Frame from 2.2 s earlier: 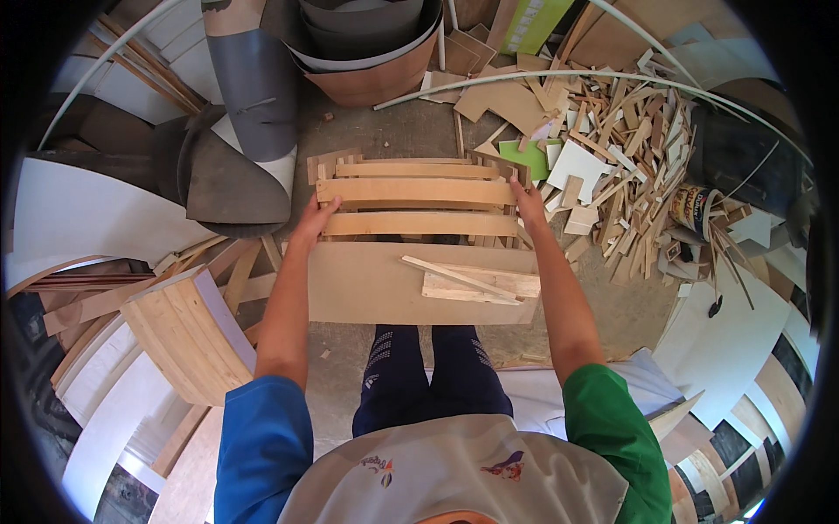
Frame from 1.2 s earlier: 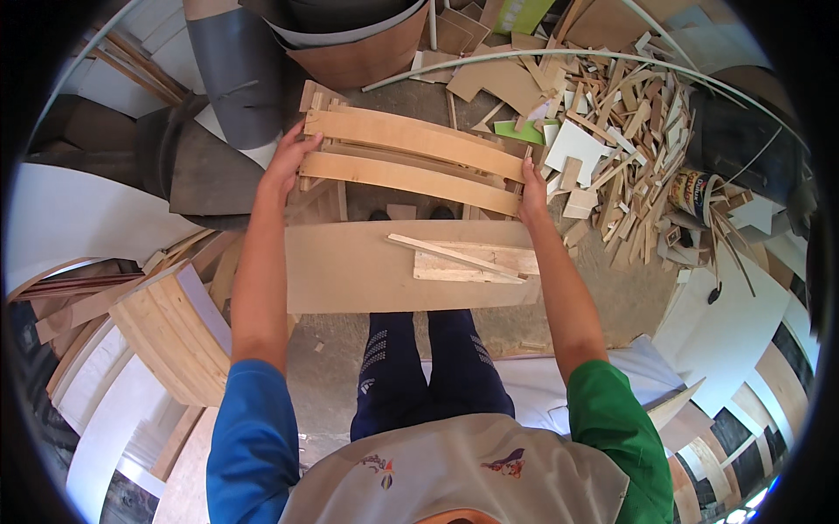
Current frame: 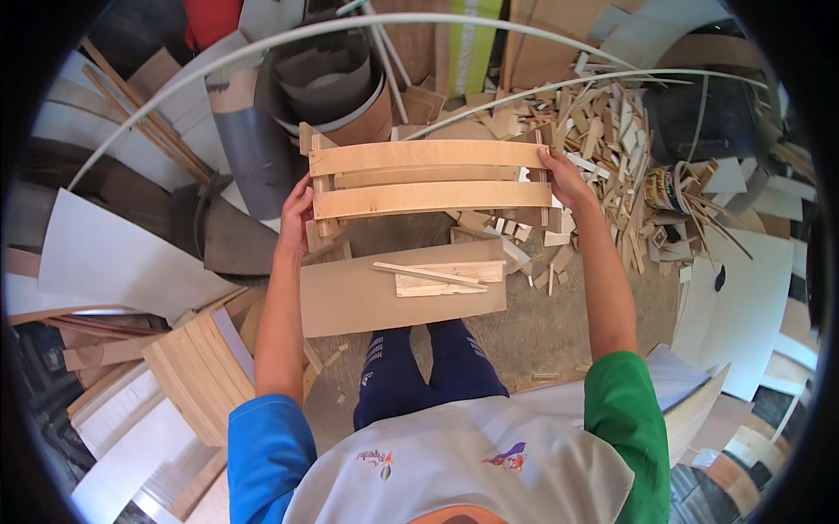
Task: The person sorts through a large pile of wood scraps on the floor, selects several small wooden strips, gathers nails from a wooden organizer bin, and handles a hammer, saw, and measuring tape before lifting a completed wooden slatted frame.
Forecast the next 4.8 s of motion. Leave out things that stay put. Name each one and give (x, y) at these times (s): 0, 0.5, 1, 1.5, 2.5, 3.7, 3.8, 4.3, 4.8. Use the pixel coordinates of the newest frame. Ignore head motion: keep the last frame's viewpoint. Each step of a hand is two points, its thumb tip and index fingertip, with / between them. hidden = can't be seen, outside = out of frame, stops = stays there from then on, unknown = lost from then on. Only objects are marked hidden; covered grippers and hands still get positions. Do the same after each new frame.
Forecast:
wooden slatted frame: (430, 179) (630, 227) (703, 391) (723, 437) (744, 475) (693, 517) (691, 518) outside outside
left hand: (310, 188)/(317, 173) (497, 99)/(517, 84) (765, 292)/(754, 281) (779, 354)/(771, 357) (771, 424)/(763, 434) (692, 512)/(682, 519) (690, 514)/(679, 520) (678, 518)/(667, 522) (674, 517)/(664, 521)
right hand: (541, 149)/(530, 152) (715, 307)/(710, 277) (701, 450)/(710, 430) (704, 485)/(709, 473) (699, 519)/(698, 519) outside outside outside outside

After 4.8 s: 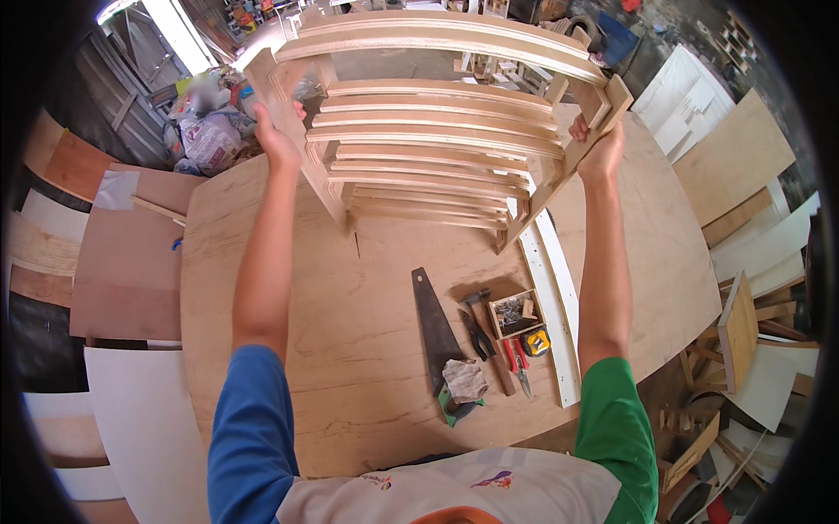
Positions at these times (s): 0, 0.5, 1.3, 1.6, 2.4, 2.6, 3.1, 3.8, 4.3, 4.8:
wooden slatted frame: (433, 131) (416, 169) (478, 285) (478, 285) (478, 285) (478, 285) (478, 285) (478, 285) (478, 285) hidden
hand saw with green handle: (439, 341) (439, 341) (439, 341) (435, 348) (440, 386) (442, 391) (457, 388) (460, 433) (460, 433) hidden
crumpled piece of sandpaper: (464, 380) (464, 380) (465, 375) (466, 375) (466, 399) (487, 382) (503, 356) (503, 356) hidden hidden
left hand: (249, 109)/(289, 97) (268, 122)/(282, 114) (440, 400)/(430, 394) (447, 405)/(436, 404) (449, 427)/(441, 427) (449, 423)/(438, 420) (472, 416)/(461, 416) (451, 488)/(447, 484) outside outside
right hand: (611, 110)/(590, 108) (601, 122)/(575, 114) (482, 389)/(481, 376) (477, 398)/(469, 386) (482, 413)/(479, 409) (500, 386)/(498, 382) (498, 400)/(504, 384) (480, 449)/(467, 445) outside outside

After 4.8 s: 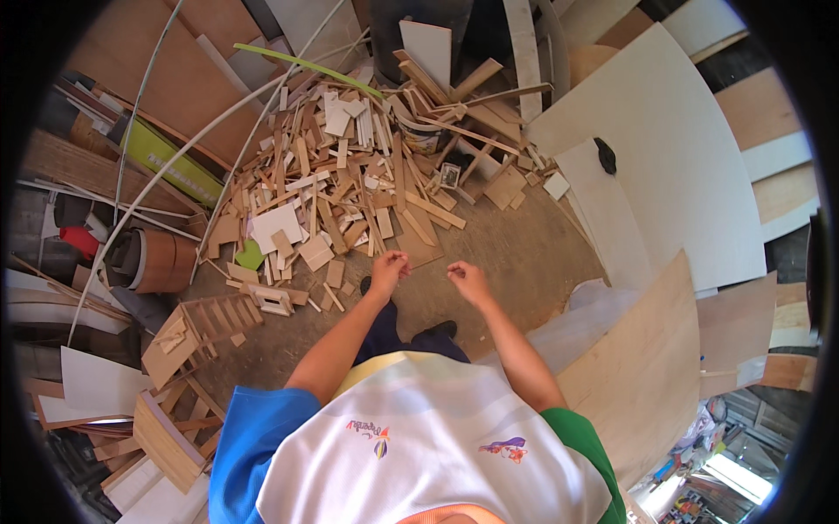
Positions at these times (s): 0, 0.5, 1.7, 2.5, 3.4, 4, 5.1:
long brown plywood strip: (399, 170) (399, 170) (399, 170) (397, 176) (367, 171) (356, 170) (349, 173)
bundle of white wooden strips: (381, 131) (381, 131) (381, 131) (381, 131) (381, 131) (381, 131) (364, 126)
left hand: (403, 256)/(407, 259) (371, 217)/(375, 219) (379, 187)/(382, 188) (381, 164)/(382, 160) (362, 163)/(364, 164) (358, 174)/(351, 166) (352, 175)/(343, 166)
right hand: (450, 275)/(450, 270) (404, 238)/(403, 236) (409, 194)/(409, 194) (395, 177)/(403, 166) (367, 171)/(364, 172) (377, 148)/(383, 141) (361, 146)/(371, 131)

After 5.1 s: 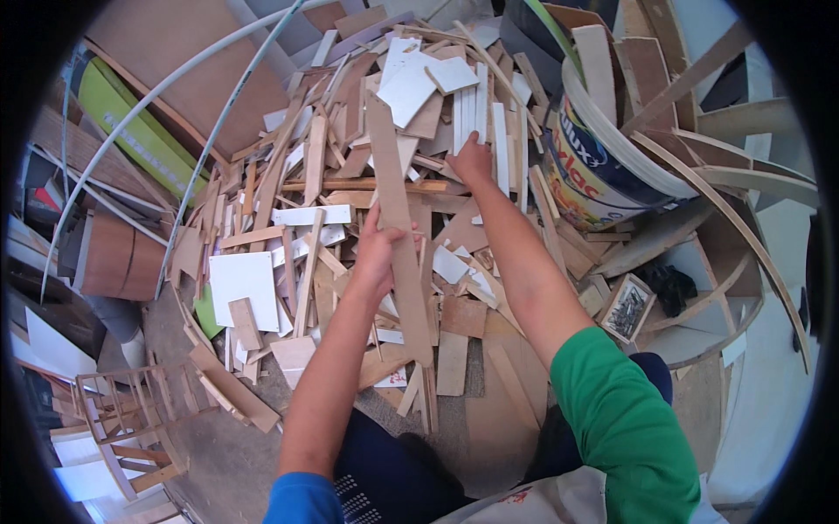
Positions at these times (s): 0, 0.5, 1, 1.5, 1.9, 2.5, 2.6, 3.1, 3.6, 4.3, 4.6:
long brown plywood strip: (397, 225) (414, 237) (465, 295) (458, 299) (471, 315) (468, 325) (462, 327) (455, 333) (449, 339) (457, 334) (460, 342)
bundle of white wooden strips: (468, 115) (491, 149) (440, 195) (420, 212) (432, 219) (429, 227) (425, 229) (422, 231) (416, 238) (427, 233) (426, 235)
small bunch of white wooden strips: (505, 147) (505, 147) (505, 147) (505, 147) (505, 147) (505, 147) (505, 147) (505, 147) (505, 147) (505, 147) (513, 163)
left hand: (404, 235)/(391, 200) (422, 232)/(409, 203) (434, 193)/(437, 182) (435, 211)/(440, 194) (442, 221)/(447, 200) (450, 235)/(448, 222) (449, 234)/(445, 222) (444, 237)/(440, 228) (436, 244)/(432, 233) (445, 237)/(437, 225) (447, 236)/(440, 223)
right hand: (450, 159)/(480, 134) (497, 178)/(508, 157) (472, 267)/(489, 201) (459, 292)/(473, 214) (467, 269)/(471, 218) (462, 262)/(464, 239) (471, 232)/(477, 216) (497, 207)/(524, 199) (506, 195)/(515, 192) (524, 166)/(526, 158) (507, 209)/(523, 192)

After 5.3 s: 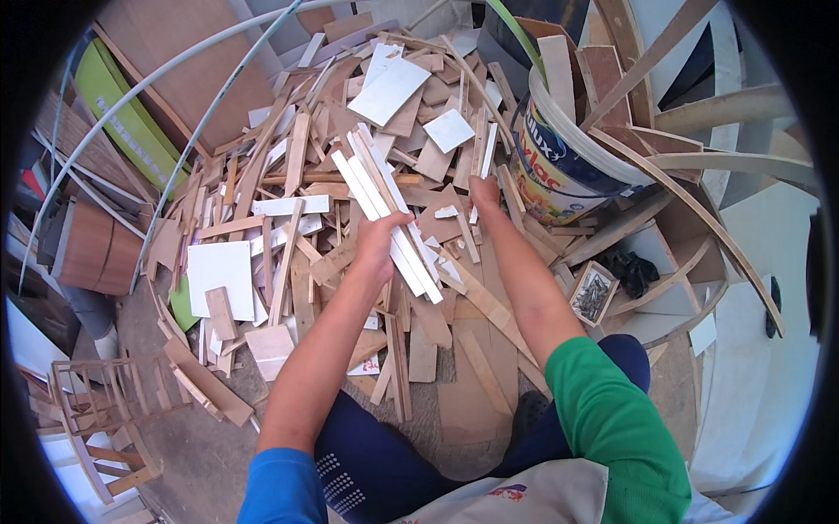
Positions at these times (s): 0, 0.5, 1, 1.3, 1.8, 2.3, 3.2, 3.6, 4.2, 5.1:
long brown plywood strip: (427, 314) (414, 322) (422, 316) (421, 322) (411, 318) (434, 299) (354, 121) (386, 107) (394, 123) (373, 159)
bundle of white wooden strips: (387, 216) (377, 227) (384, 219) (387, 224) (371, 224) (388, 205) (411, 207) (429, 210) (434, 227) (434, 258)
small bunch of white wooden strips: (484, 151) (490, 141) (486, 143) (461, 124) (450, 132) (479, 116) (458, 182) (470, 177) hidden hidden
left hand: (415, 216)/(408, 209) (396, 230)/(389, 222) (406, 222)/(398, 211) (406, 225)/(397, 214) (391, 225)/(383, 217) (410, 205)/(409, 198) (419, 197)/(430, 191) (445, 209)/(442, 196) (452, 231)/(449, 208) (431, 259)/(432, 248)
right hand: (473, 178)/(488, 180) (477, 157)/(490, 155) (484, 184)/(494, 171) (456, 150)/(465, 143) (449, 161)/(455, 157) (489, 172)/(482, 158) (468, 254)/(468, 234) (463, 234)/(471, 200) (448, 276)/(471, 204) (442, 323)/(465, 247)

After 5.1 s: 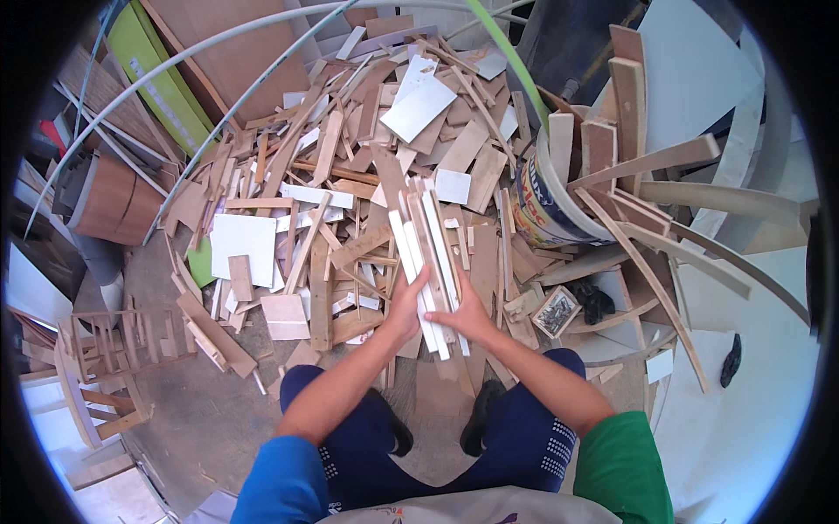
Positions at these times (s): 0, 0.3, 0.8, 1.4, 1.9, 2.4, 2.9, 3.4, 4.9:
long brown plywood strip: (393, 183) (410, 278) (729, 511) hidden hidden hidden hidden outside outside
bundle of white wooden strips: (429, 269) (443, 338) hidden hidden hidden hidden hidden outside outside
left hand: (426, 269)/(428, 259) (417, 340)/(442, 330) unknown
right hand: (427, 317)/(453, 263) (448, 425)/(477, 337) unknown

